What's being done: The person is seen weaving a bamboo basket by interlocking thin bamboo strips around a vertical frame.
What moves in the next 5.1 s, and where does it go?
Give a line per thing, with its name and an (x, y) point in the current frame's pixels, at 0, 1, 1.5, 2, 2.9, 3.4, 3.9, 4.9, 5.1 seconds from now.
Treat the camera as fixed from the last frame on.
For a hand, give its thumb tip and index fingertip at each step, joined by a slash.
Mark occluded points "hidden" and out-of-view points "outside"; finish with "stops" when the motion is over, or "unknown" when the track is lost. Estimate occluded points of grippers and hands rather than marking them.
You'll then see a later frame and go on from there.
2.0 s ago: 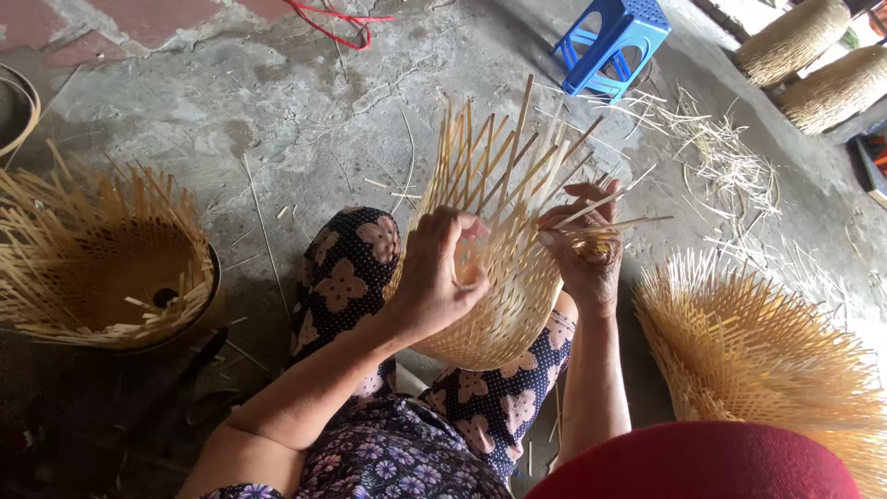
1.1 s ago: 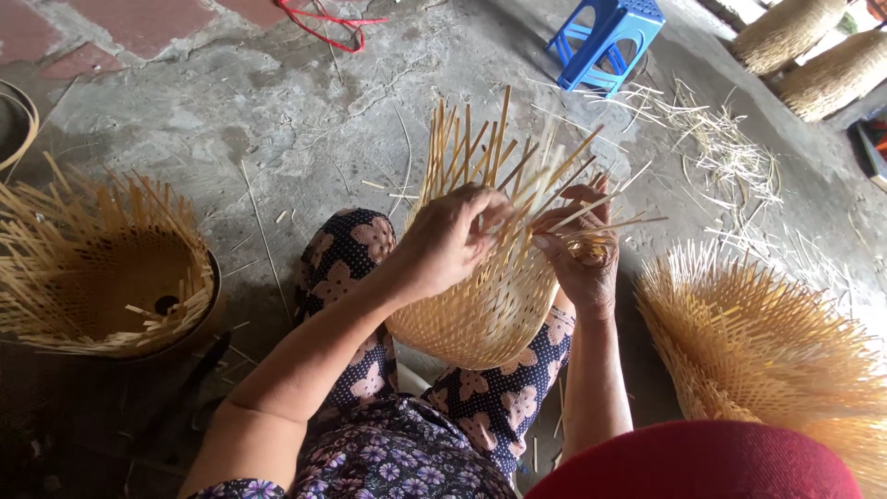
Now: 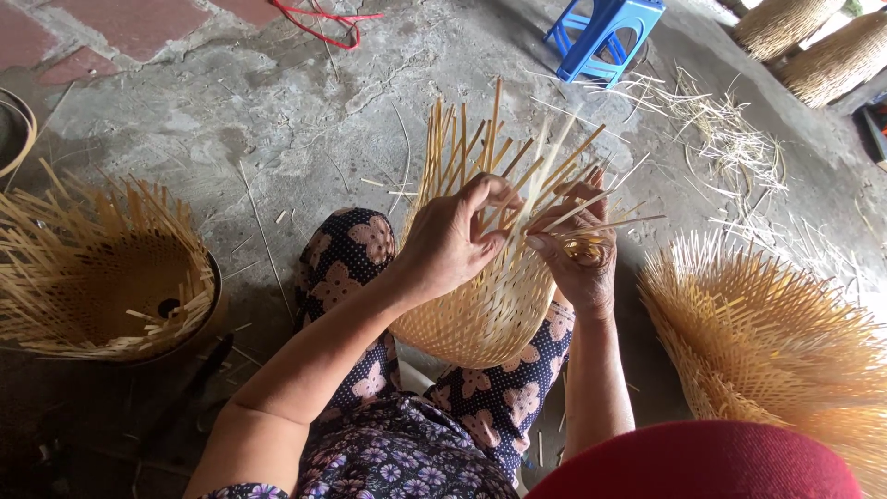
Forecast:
left hand: (505, 240)/(508, 192) (498, 248)/(499, 240) (495, 254)/(504, 217) (517, 261)/(518, 257) (512, 253)/(506, 251) (503, 252)/(497, 249) (498, 247)/(479, 250) (461, 272)/(457, 269) (448, 258)/(447, 252)
right hand: (523, 239)/(532, 227) (527, 241)/(535, 232) (523, 245)/(536, 235) (550, 244)/(570, 183) (532, 221)/(542, 202) (517, 225)/(533, 177) (507, 222)/(518, 198) (511, 217)/(522, 200) (519, 218)/(532, 199)

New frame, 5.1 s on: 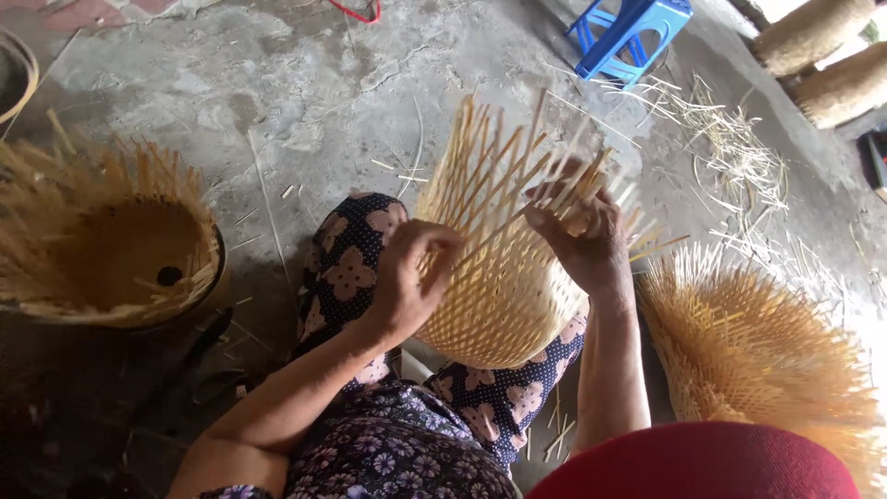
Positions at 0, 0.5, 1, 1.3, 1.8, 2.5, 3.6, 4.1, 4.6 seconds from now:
woven bamboo basket with short strip ends: (502, 256) (335, 145) outside outside (794, 222) stops
woven bamboo basket with long loose strips: (114, 238) (114, 238) (114, 238) (114, 238) (114, 238) (114, 238) (133, 55) (567, 91) (560, 190)
round brown pot with black interior: (147, 272) (147, 272) (147, 272) (147, 272) (147, 272) (147, 272) (202, 204) (170, 170) (116, 186)
left hand: (453, 246)/(452, 241) (231, 272)/(220, 264) (196, 342)/(184, 341) (205, 399)/(195, 398) (225, 295)/(217, 288) outside (188, 228)/(149, 227) (189, 229)/(187, 228) (291, 158)/(280, 145)
right hand: (527, 208)/(540, 188) (401, 39)/(411, 22) outside outside (386, 74)/(393, 65) (273, 118)/(236, 84) (294, 101)/(291, 105) (619, 85)/(617, 85) (713, 147)/(706, 137)

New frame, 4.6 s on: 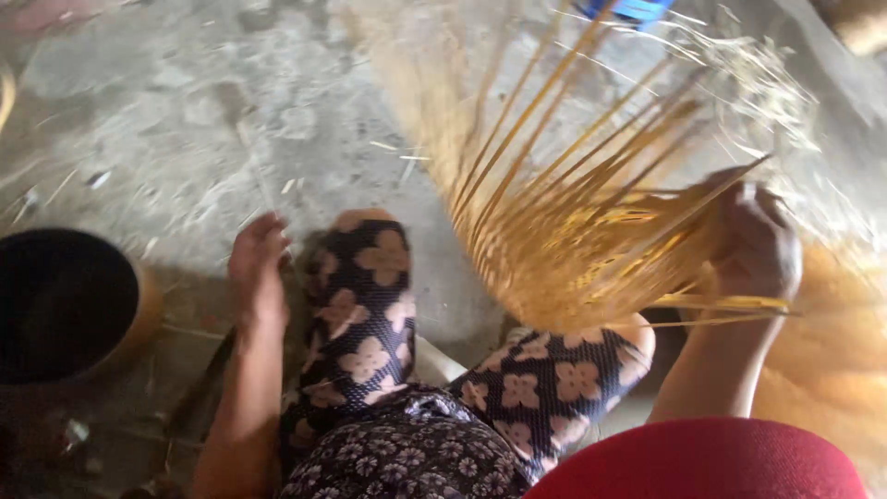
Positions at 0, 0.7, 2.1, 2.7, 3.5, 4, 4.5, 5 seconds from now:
woven bamboo basket with long loose strips: (568, 229) (512, 284) (509, 239) (556, 242) (549, 246) (546, 247) (532, 248) (541, 254)
left hand: (273, 238)/(262, 222) (539, 289)/(535, 289) (526, 227)/(530, 202) (538, 212)/(546, 180) (558, 211)/(575, 206) (554, 245)/(570, 207) (551, 270)/(579, 213) (560, 280)/(567, 267)
right hand: (744, 192)/(735, 179) (679, 203)/(674, 189) (524, 286)/(583, 259) (514, 287)/(546, 265) (511, 289)/(545, 268) (509, 292)/(541, 270) (506, 293)/(539, 269) (557, 253)/(573, 231)

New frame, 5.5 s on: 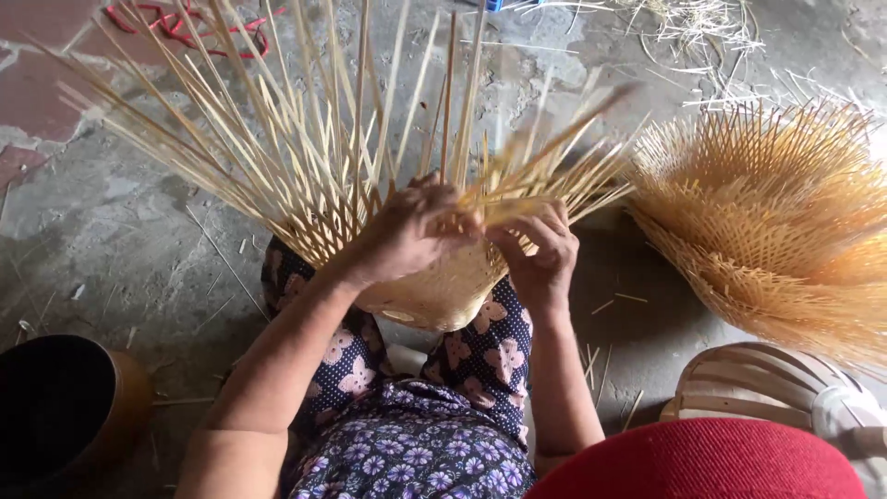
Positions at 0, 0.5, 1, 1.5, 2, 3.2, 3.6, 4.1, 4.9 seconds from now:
woven bamboo basket with long loose strips: (416, 243) (416, 241) (419, 242) (422, 242) (423, 245) (422, 243) (424, 248) (420, 248) (399, 252)
left hand: (479, 242)/(478, 224) (475, 232)/(482, 215) (481, 247)/(485, 236) (482, 251)/(484, 247) (472, 232)/(465, 216) (461, 228)/(454, 216) (454, 223)/(450, 209) (438, 226)/(433, 215) (450, 344)/(418, 270)
right hand: (489, 224)/(495, 220) (492, 285)/(503, 264) (491, 230)/(502, 211) (490, 208)/(493, 205) (498, 213)/(496, 212) (473, 208)/(478, 208) (469, 211)/(472, 207) (473, 198)/(471, 191) (459, 194)/(454, 192)

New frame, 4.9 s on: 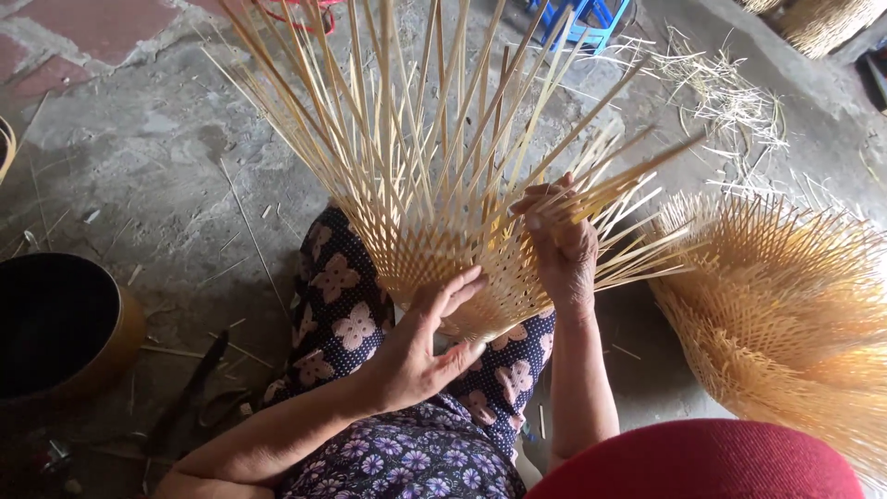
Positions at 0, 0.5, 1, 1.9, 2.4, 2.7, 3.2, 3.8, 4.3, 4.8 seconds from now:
left hand: (482, 352)/(471, 271) (486, 363)/(473, 275) (483, 368)/(468, 274) (471, 239)/(471, 174) (480, 243)/(474, 216) (488, 258)/(480, 239) (488, 256)/(479, 244) (490, 258)/(482, 247) (489, 245)/(485, 233) (485, 249)/(499, 246)
right hand: (528, 210)/(522, 207) (527, 215)/(523, 215) (530, 216)/(528, 220) (525, 228)/(521, 233) (527, 228)/(523, 231) (523, 224)/(522, 217) (494, 255)/(507, 224) (490, 241)/(508, 229) (513, 235)/(523, 233) (526, 219)/(524, 204)

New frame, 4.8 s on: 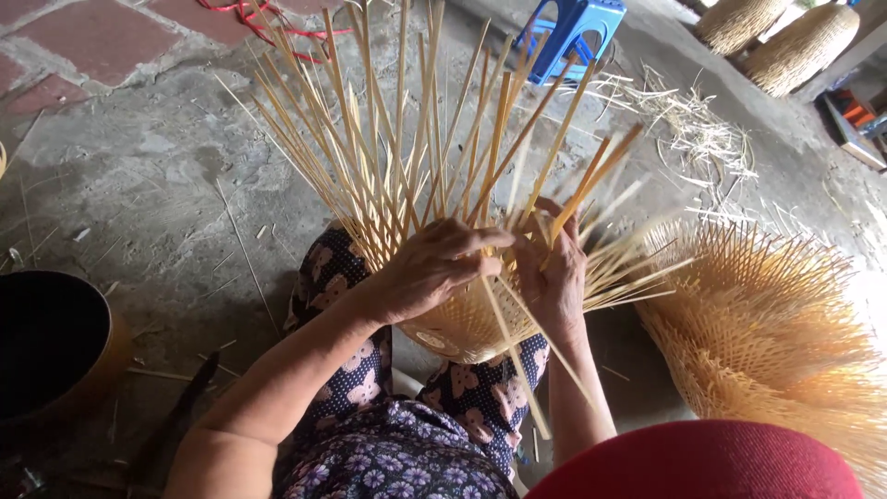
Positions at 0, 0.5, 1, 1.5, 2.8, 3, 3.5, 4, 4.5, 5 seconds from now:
woven bamboo basket with long loose strips: (457, 274) (459, 274) (462, 273) (458, 274) (488, 268) (481, 266) (477, 268) (480, 268) (481, 277) (475, 278)
left hand: (480, 266)/(494, 263) (488, 262)/(484, 257) (479, 252)/(480, 248) (439, 225)/(436, 182) (501, 265)/(506, 242) (494, 254)/(500, 220) (484, 239)/(474, 231) (488, 242)/(493, 215) (497, 266)/(495, 250) (496, 269)/(495, 272)
right hand: (520, 237)/(518, 223) (511, 245)/(516, 245) (497, 235)/(501, 216) (498, 229)/(499, 226) (578, 253)/(578, 242) (560, 238)/(576, 250) (541, 222)/(538, 212) (539, 224)/(547, 231) (535, 241)/(536, 211) (509, 259)/(516, 235)

